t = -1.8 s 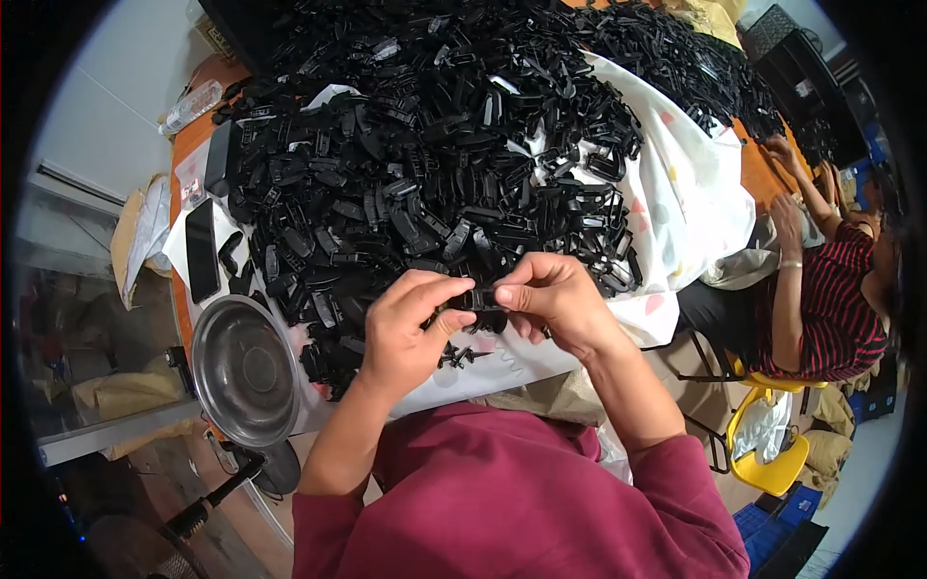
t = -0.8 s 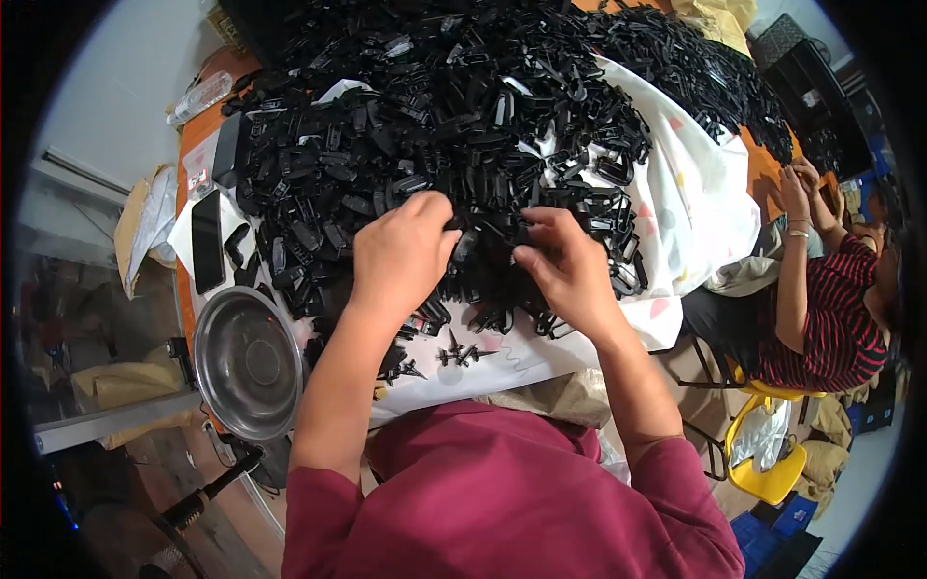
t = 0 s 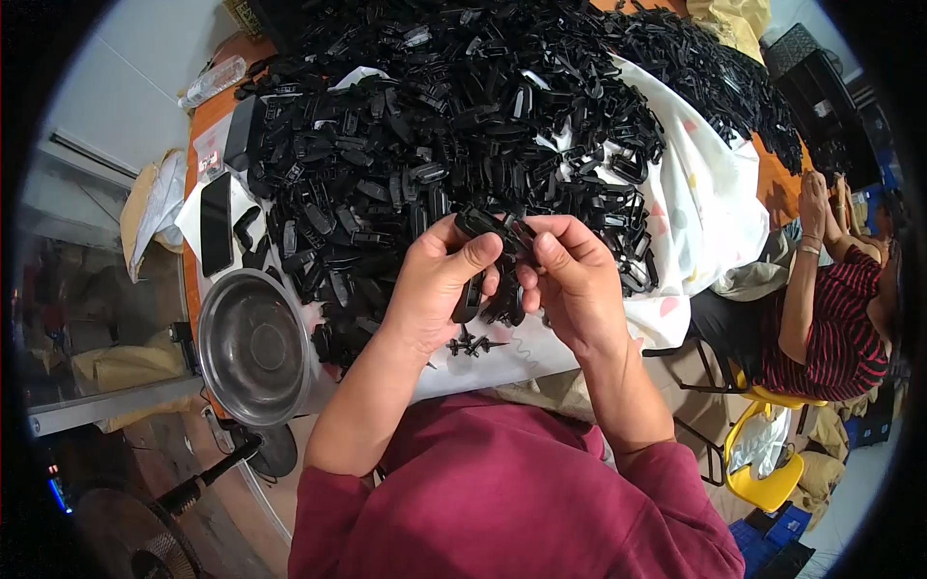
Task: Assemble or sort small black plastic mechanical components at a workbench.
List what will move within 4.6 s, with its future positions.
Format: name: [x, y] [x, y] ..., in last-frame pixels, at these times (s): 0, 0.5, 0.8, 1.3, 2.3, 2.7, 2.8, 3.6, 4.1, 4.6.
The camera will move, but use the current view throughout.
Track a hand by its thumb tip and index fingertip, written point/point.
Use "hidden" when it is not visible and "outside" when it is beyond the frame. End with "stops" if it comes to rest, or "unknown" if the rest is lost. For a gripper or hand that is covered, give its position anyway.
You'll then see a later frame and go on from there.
black plastic clip: [466, 301] [464, 322] [463, 333] [461, 351] [243, 333] stops
black plastic clip: [490, 229] [514, 279] [513, 282] [497, 290] [263, 334] stops
black plastic clip: hidden hidden hidden hidden [467, 220] [492, 239] [486, 243] [511, 286] [473, 292] hidden
left hand: [499, 238]/[494, 237] [505, 297]/[499, 256] [506, 303]/[499, 267] [467, 278]/[493, 266] [461, 226]/[452, 219] [485, 260]/[478, 219] [484, 264]/[479, 224] [495, 300]/[495, 267] [447, 268]/[459, 266] [457, 209]/[439, 203]
right hand: [547, 230]/[527, 222] [541, 267]/[536, 270] [534, 275]/[532, 276] [518, 297]/[519, 285] [543, 219]/[547, 195] [518, 260]/[515, 222] [537, 250]/[517, 226] [531, 272]/[536, 279] [494, 297]/[498, 281] [503, 233]/[512, 220]

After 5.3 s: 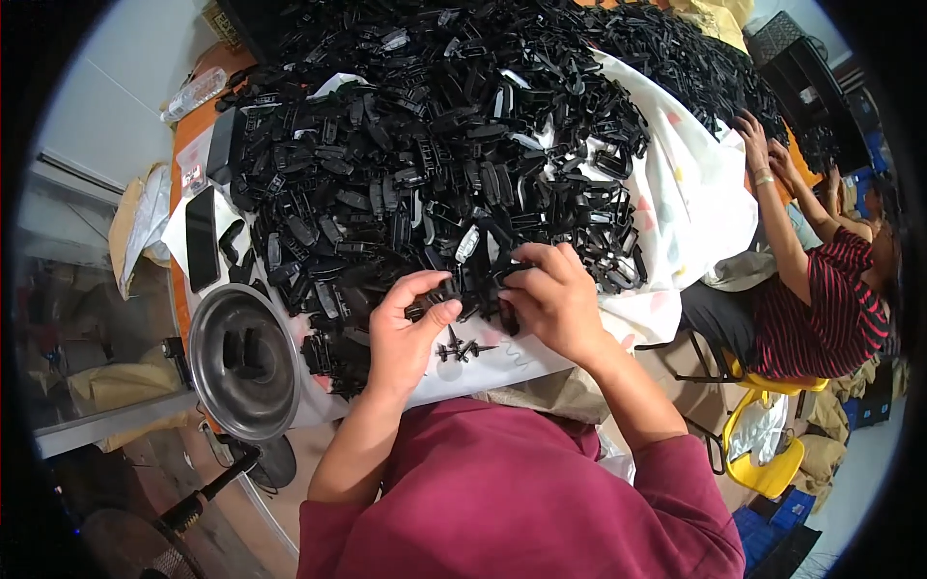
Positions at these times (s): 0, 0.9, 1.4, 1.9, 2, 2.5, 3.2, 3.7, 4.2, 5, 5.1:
black plastic clip: [439, 295] [476, 290] [483, 301] [488, 307] [486, 308] [454, 362] hidden hidden hidden hidden hidden
black plastic clip: hidden hidden hidden hidden hidden hidden [500, 310] [497, 321] [502, 340] [259, 354] hidden
left hand: [458, 304]/[447, 276] [474, 307]/[465, 276] [481, 320]/[470, 287] [484, 323]/[485, 293] [485, 323]/[488, 295] [437, 344]/[446, 340] [485, 322]/[475, 313] [491, 334]/[488, 302] [492, 351]/[483, 322] [285, 350]/[268, 333] [309, 333]/[296, 312]
right hand: [517, 296]/[513, 280] [511, 301]/[505, 274] [512, 313]/[502, 287] [510, 328]/[500, 303] [505, 331]/[502, 300] [492, 368]/[497, 352] [515, 317]/[502, 286] [527, 320]/[517, 315] [523, 331]/[520, 325] [507, 342]/[507, 325] [521, 322]/[511, 306]

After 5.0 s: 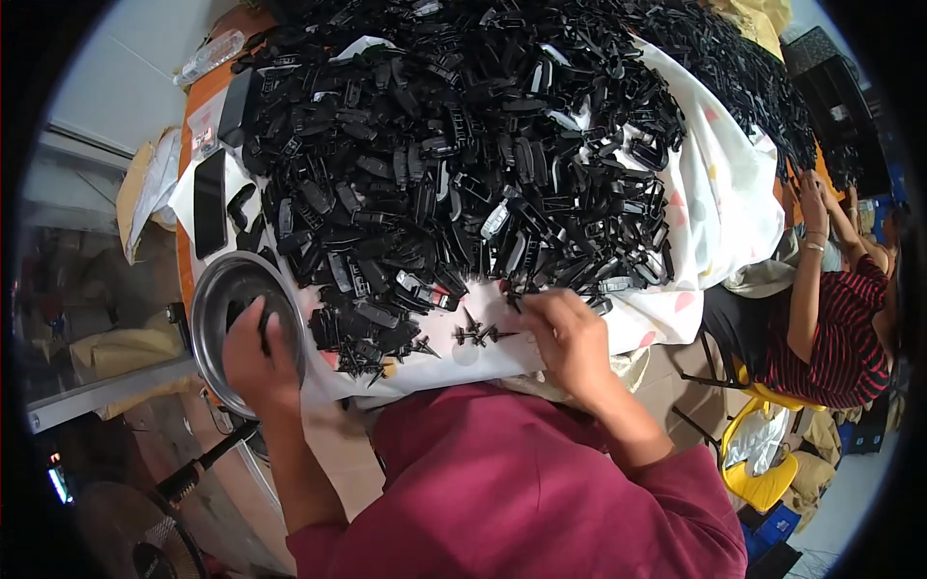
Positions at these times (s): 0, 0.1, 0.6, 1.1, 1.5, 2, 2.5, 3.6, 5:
black plastic clip: hidden hidden [429, 291] [470, 264] [483, 274] [500, 285] [518, 323] hidden hidden
left hand: [292, 323]/[276, 305] [319, 307]/[306, 284] [438, 319]/[432, 309] [472, 283]/[459, 281] [475, 286]/[469, 279] [494, 306]/[487, 274] [503, 333]/[509, 301] [466, 249]/[449, 249] [500, 315]/[501, 280]
right hand: [526, 328]/[527, 311] [541, 309]/[533, 291] [529, 290]/[540, 282] [554, 258]/[570, 250] [581, 226]/[583, 198] [558, 291]/[543, 272] [533, 316]/[526, 313] [552, 284]/[563, 268] [538, 321]/[531, 285]

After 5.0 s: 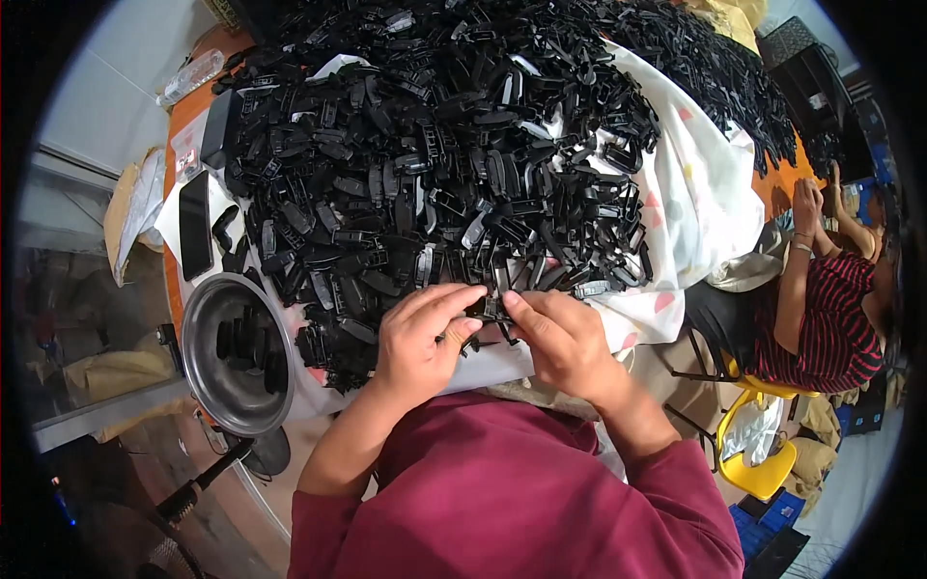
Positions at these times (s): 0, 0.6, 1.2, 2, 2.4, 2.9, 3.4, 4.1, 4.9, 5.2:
black plastic clip: [491, 308] [487, 340] [467, 349] [437, 363] [445, 364] [457, 374] [364, 366] [257, 349] hidden hidden
black plastic clip: hidden hidden hidden [482, 300] [480, 310] [498, 327] [255, 341] hidden hidden hidden
black plastic clip: hidden hidden hidden hidden hidden hidden [526, 308] [556, 290] [529, 333] [535, 310]
left hand: [479, 325]/[477, 291] [462, 330]/[466, 316] [407, 280]/[405, 277] [475, 323]/[465, 282] [473, 323]/[473, 294] [466, 325]/[482, 297] [269, 339]/[248, 323] [395, 282]/[388, 263] [450, 358]/[445, 332] [475, 316]/[460, 288]
right hand: [516, 329]/[506, 294] [491, 366]/[500, 329] [511, 313]/[523, 285] [514, 309]/[508, 278] [521, 329]/[505, 301] [504, 354]/[509, 312] [553, 329]/[554, 300] [559, 320]/[550, 304] [535, 339]/[534, 308] [533, 319]/[541, 291]

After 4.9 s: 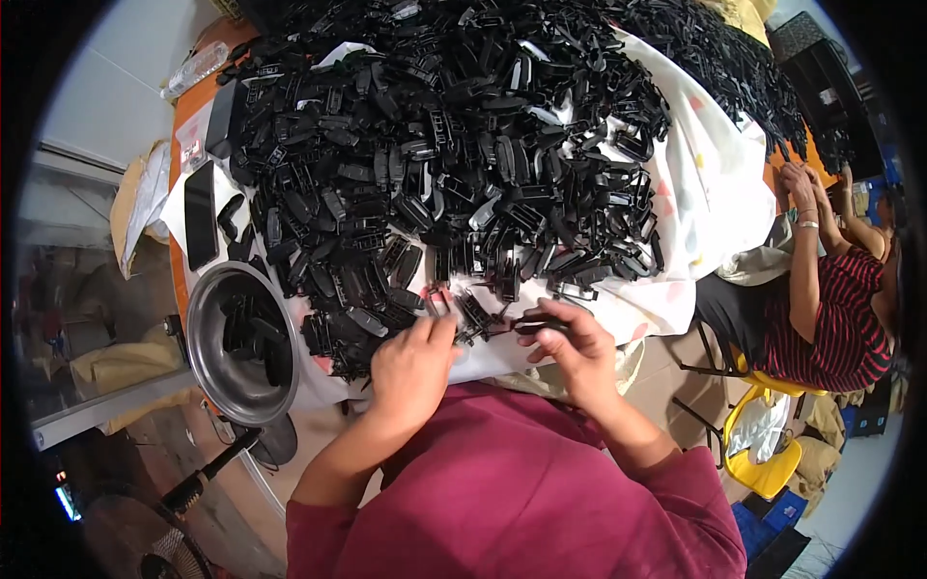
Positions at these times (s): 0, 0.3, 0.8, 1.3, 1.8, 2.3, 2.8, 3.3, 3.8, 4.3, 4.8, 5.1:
black plastic clip: [537, 323] [543, 299] [512, 287] [522, 272] [534, 284] [494, 314] [495, 334] [498, 362] [485, 364] [471, 365] [457, 347] [457, 357]
black plastic clip: hidden hidden hidden hidden hidden hidden hidden hidden [502, 314] [505, 334] [509, 336] [510, 352]
left hand: [457, 348]/[452, 321] [483, 305]/[467, 276] [449, 323]/[396, 263] [493, 278]/[444, 226] [459, 286]/[446, 262] [491, 337]/[480, 294] [498, 346]/[503, 311] [493, 363]/[500, 344] [478, 321]/[488, 305] [485, 318]/[492, 303] [512, 359]/[497, 317] [517, 376]/[497, 333]
right hand: [543, 329]/[542, 297] [542, 308]/[550, 280] [505, 299]/[511, 274] [520, 281]/[524, 255] [535, 301]/[543, 260] [520, 330]/[516, 301] [509, 365]/[515, 331] [525, 371]/[530, 354] [566, 321]/[575, 308] [524, 357]/[531, 354] [532, 353]/[532, 319] [536, 358]/[529, 337]

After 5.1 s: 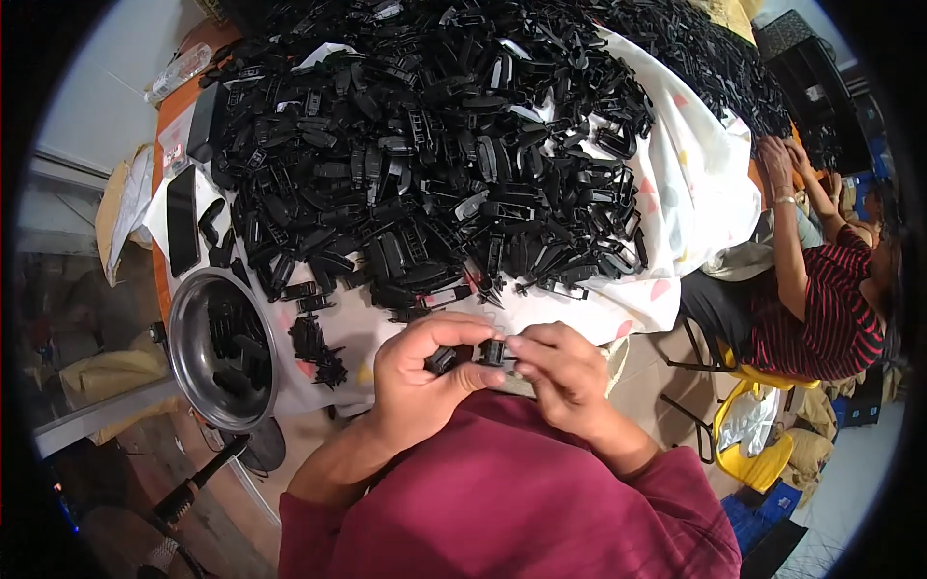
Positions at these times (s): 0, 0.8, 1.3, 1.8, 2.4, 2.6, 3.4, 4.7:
black plastic clip: [494, 353] [488, 345] [451, 347] [434, 338] [410, 325] [420, 326] [414, 405] hidden
black plastic clip: hidden hidden hidden hidden [477, 300] [483, 309] [442, 370] hidden
left hand: [502, 378]/[481, 335] [494, 362]/[480, 331] [419, 343]/[432, 325] [423, 284]/[427, 270] [472, 322]/[455, 293] [481, 334]/[467, 295] [411, 372]/[422, 349] [465, 343]/[470, 338]
right hand: [521, 359]/[513, 338] [518, 362]/[505, 334] [460, 357]/[464, 337] [488, 308]/[487, 300] [524, 298]/[507, 287] [518, 303]/[504, 300] [450, 394]/[452, 370] [530, 330]/[547, 241]

